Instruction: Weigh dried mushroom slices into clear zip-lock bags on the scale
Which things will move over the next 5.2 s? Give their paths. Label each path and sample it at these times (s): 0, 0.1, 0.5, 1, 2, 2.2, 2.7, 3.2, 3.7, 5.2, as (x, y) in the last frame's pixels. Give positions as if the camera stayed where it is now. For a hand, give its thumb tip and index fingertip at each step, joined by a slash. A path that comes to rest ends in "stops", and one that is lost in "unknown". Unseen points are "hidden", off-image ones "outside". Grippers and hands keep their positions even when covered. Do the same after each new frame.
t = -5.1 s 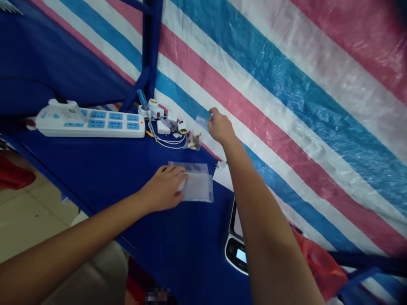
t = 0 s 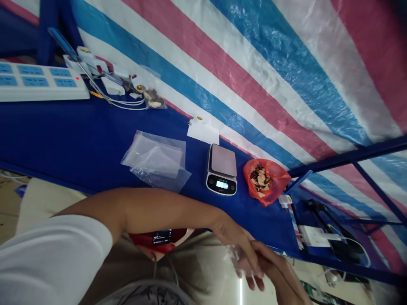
single clear zip-lock bag: (223, 258) (222, 257) (225, 256) (223, 251) (223, 247) (224, 246) (226, 244) (229, 240) (235, 247) hidden
handful of dried mushroom slices: hidden hidden hidden hidden hidden (258, 171) (269, 174) (264, 207) (258, 219) (259, 244)
left hand: (253, 280)/(264, 284) (257, 280)/(265, 282) (259, 280)/(259, 273) (259, 269)/(260, 266) (259, 258)/(259, 256) (260, 257)/(259, 256) unknown

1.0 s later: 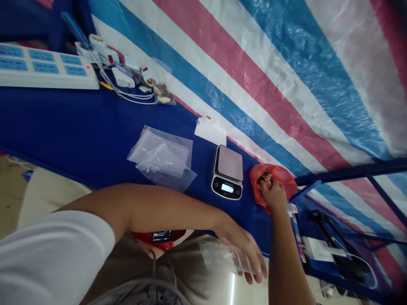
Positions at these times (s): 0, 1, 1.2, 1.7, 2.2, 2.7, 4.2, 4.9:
single clear zip-lock bag: (224, 257) (224, 252) (225, 252) (227, 249) (230, 246) (237, 254) hidden (239, 254)
handful of dried mushroom slices: hidden hidden (265, 176) (276, 180) (272, 215) (264, 227) (264, 255) (274, 263)
left hand: (264, 282)/(264, 278) (264, 270)/(263, 267) (265, 269)/(262, 266) unknown
right hand: (263, 181)/(270, 177) (259, 179)/(263, 175) (264, 177)/(267, 175) (276, 175)/(275, 176) (266, 202)/(263, 198) (262, 216)/(259, 211) (261, 239)/(255, 242) (258, 246)/(251, 243)

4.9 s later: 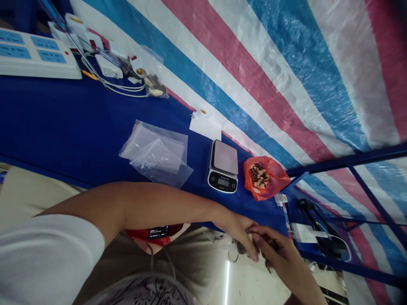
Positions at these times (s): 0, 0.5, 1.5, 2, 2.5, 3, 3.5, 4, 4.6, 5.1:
single clear zip-lock bag: (235, 243) (234, 242) (229, 161) stops
handful of dried mushroom slices: (267, 249) (274, 266) (257, 192) (252, 202) (248, 200) (248, 201) (253, 203) (255, 198) (255, 195) (255, 200)
left hand: (254, 271)/(261, 252) (261, 257)/(266, 239) (214, 132)/(215, 129) (215, 133)/(215, 134) (211, 133)/(212, 134) (208, 131)/(209, 132) stops
right hand: (253, 235)/(246, 233) (262, 237)/(253, 235) (253, 177)/(250, 178) (243, 191)/(249, 195) (239, 191)/(243, 193) (253, 193)/(243, 198) (263, 198)/(253, 199) (253, 195)/(253, 194) (255, 195)/(249, 196) (264, 199)/(252, 202)

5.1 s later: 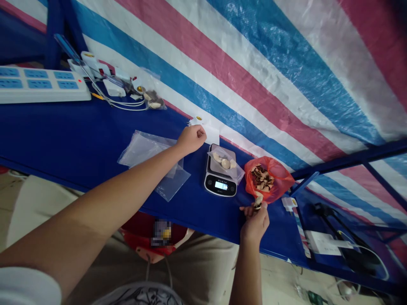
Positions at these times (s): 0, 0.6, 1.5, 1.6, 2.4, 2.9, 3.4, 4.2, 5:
handful of dried mushroom slices: (256, 203) (255, 200) (255, 196) (254, 197) (253, 199) (253, 202) (253, 199) (248, 203) (270, 187)
right hand: (265, 202)/(253, 206) (263, 199)/(251, 202) (256, 197)/(248, 201) (256, 198)/(246, 201) (253, 200)/(245, 201) (252, 202)/(248, 199) (252, 200)/(247, 200) (248, 201)/(245, 210) (271, 185)/(268, 191)

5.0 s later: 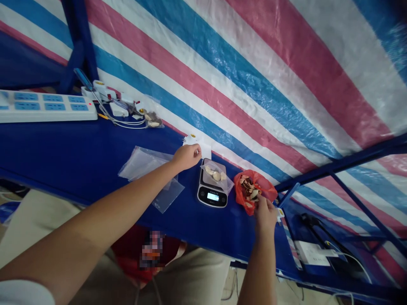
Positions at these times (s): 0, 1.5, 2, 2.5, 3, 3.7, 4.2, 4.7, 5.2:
handful of dried mushroom slices: (257, 197) (242, 192) (245, 206) hidden hidden hidden hidden hidden hidden
pale dried mushroom slice: hidden hidden hidden hidden hidden (250, 202) (253, 200) (261, 176) (233, 181)
left hand: (199, 154)/(200, 155) (201, 153)/(201, 154) (200, 146)/(191, 148) (200, 151)/(189, 154) (204, 153)/(201, 153) (202, 150)/(198, 153) (204, 151)/(197, 154) (206, 152)/(198, 159) (208, 154)/(196, 162)
right hand: (257, 195)/(255, 201) (240, 182)/(236, 186) (240, 206)/(244, 198) (224, 177)/(225, 186) unknown

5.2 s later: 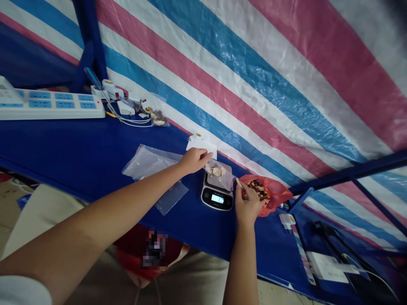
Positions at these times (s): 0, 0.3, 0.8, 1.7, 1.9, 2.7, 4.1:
pale dried mushroom slice: (239, 182) (237, 184) (230, 184) (225, 184) (225, 184) (225, 184) hidden
left hand: (213, 154)/(200, 161) (214, 156)/(202, 161) (214, 161)/(205, 164) (206, 145)/(202, 153) (205, 145)/(201, 152) (206, 147)/(202, 153) (232, 191)/(229, 193)

